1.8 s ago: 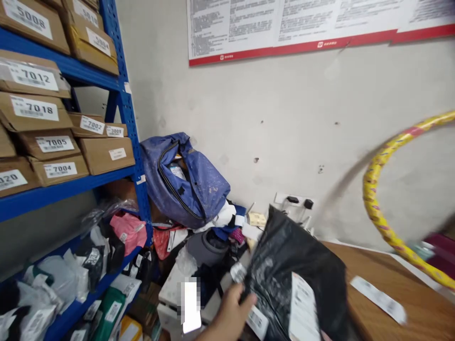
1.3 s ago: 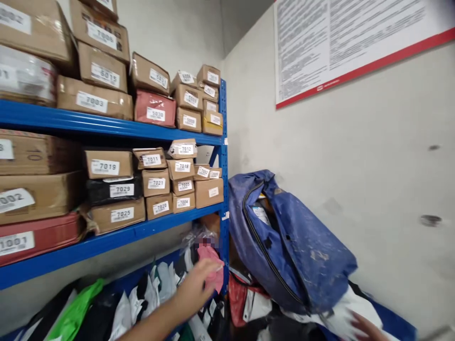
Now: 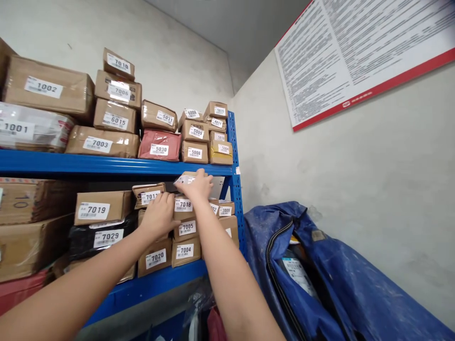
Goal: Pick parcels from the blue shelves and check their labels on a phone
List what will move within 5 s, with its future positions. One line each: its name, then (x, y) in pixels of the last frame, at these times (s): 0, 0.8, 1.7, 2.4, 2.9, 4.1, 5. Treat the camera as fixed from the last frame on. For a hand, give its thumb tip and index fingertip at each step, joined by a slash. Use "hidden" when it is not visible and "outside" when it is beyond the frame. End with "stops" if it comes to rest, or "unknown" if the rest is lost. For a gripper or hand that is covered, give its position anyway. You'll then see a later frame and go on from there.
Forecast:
flat cardboard parcel 7012: (188, 182) (222, 187) (261, 204) (267, 213) (259, 213) hidden (208, 204)
small cardboard box 7002: (213, 207) (213, 207) hidden (216, 186) (220, 191) (225, 194) (225, 194)
left hand: (177, 217)/(174, 200) (213, 216)/(210, 196) (213, 211)/(219, 204) (224, 200)/(225, 199) (232, 196)/(235, 185) (204, 215)/(206, 187) (183, 206)/(182, 187)
right hand: (180, 183)/(200, 172) (220, 188)/(230, 176) (271, 204)/(278, 199) (277, 215)/(284, 208) (270, 217)/(276, 210) unknown

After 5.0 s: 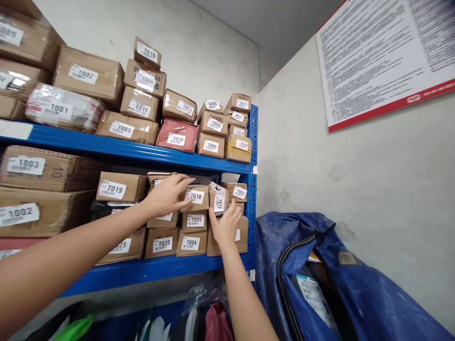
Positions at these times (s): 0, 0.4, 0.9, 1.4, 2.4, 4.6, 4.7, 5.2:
cardboard box 7020: (161, 243) (161, 243) (161, 242) (158, 244) (157, 251) hidden outside (171, 237)
cardboard box 7021: (163, 218) (163, 218) (160, 213) (146, 212) (152, 211) (137, 247) stops
small cardboard box 7011: (159, 180) (159, 180) (159, 180) (159, 180) (165, 179) (164, 194) (165, 193) (168, 175)
left hand: (193, 198)/(194, 179) (168, 219)/(174, 191) (159, 220)/(166, 206) (151, 225)/(159, 201) (160, 222)/(183, 182) (163, 206)/(180, 188) (157, 197)/(177, 181) (164, 182)/(179, 165)
right hand: (212, 207)/(235, 200) (165, 250)/(175, 232) (152, 240)/(181, 226) (163, 233)/(180, 224) (151, 247)/(180, 228) unknown

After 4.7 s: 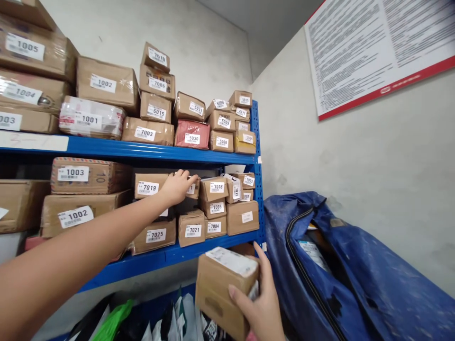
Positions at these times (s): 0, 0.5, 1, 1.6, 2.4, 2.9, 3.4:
cardboard box 7020: (226, 289) (206, 221) (207, 224) (215, 235) (201, 259) (202, 269) (189, 284)
small cardboard box 7011: (190, 188) (192, 172) (193, 191) (196, 204) stops
cardboard box 7019: (151, 186) (151, 186) (151, 186) (151, 186) (160, 185) (191, 185) (185, 183)
left hand: (182, 192)/(196, 177) (188, 178)/(198, 162) (190, 197)/(203, 180) (197, 211)/(198, 193) (173, 192)/(165, 174) (204, 194)/(195, 175) (116, 182)/(75, 158)
right hand: (236, 278)/(257, 245) (201, 211)/(208, 188) (205, 215)/(212, 191) (214, 225)/(218, 197) (206, 248)/(206, 215) (205, 254)/(205, 224) (199, 271)/(198, 238)

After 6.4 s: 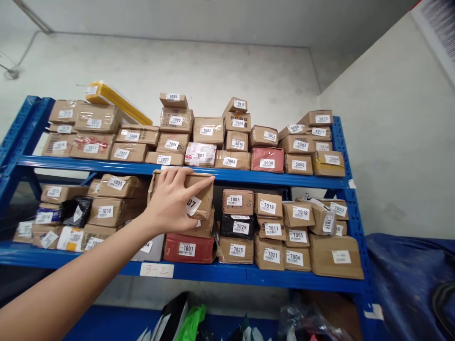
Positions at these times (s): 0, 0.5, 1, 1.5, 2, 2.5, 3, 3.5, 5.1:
cardboard box 7020: hidden hidden hidden (201, 266) (195, 256) (198, 266) (194, 260) (196, 261) (192, 308)
taped cardboard box 1007: (182, 194) (192, 189) (199, 196) (198, 201) (190, 197) (205, 195) (200, 195) (201, 194) (204, 195)
cardboard parcel 1009: (122, 186) (122, 186) (122, 186) (122, 186) (122, 186) (122, 186) (122, 186) (122, 186) (166, 211)
left hand: (196, 213)/(213, 178) (203, 209)/(220, 173) (211, 214)/(225, 184) (205, 219)/(221, 187) (195, 215)/(206, 182) (217, 212)/(228, 187) (213, 214)/(218, 184) (197, 203)/(183, 204) (166, 211)/(154, 196)

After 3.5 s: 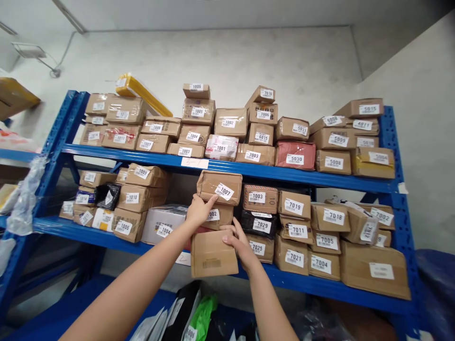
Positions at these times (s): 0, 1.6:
cardboard box 7020: (214, 253) (213, 298)
cardboard parcel 1009: (146, 175) (180, 201)
left hand: (216, 196)/(201, 196) (186, 201)/(174, 187)
right hand: (224, 235)/(232, 216) (232, 285)/(240, 250)

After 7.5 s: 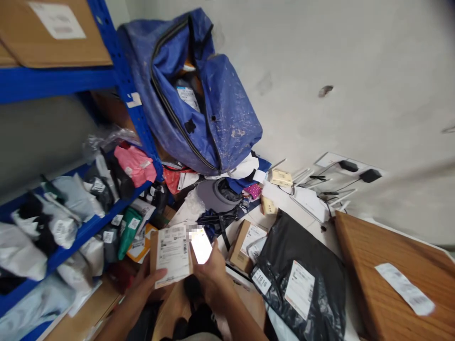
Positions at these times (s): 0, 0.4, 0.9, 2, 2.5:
cardboard box 7020: (171, 255) (156, 296) (164, 308) (187, 225) (175, 213)
smartphone: (200, 244) (230, 305) outside (231, 245) (213, 234)
left hand: (163, 267)/(155, 249) (135, 330)/(136, 271) outside/(147, 270) (184, 228)/(183, 222) (170, 223)/(170, 217)
right hand: (194, 263)/(210, 237) outside/(228, 281) outside/(239, 306) (243, 228)/(233, 232) (224, 222)/(217, 225)

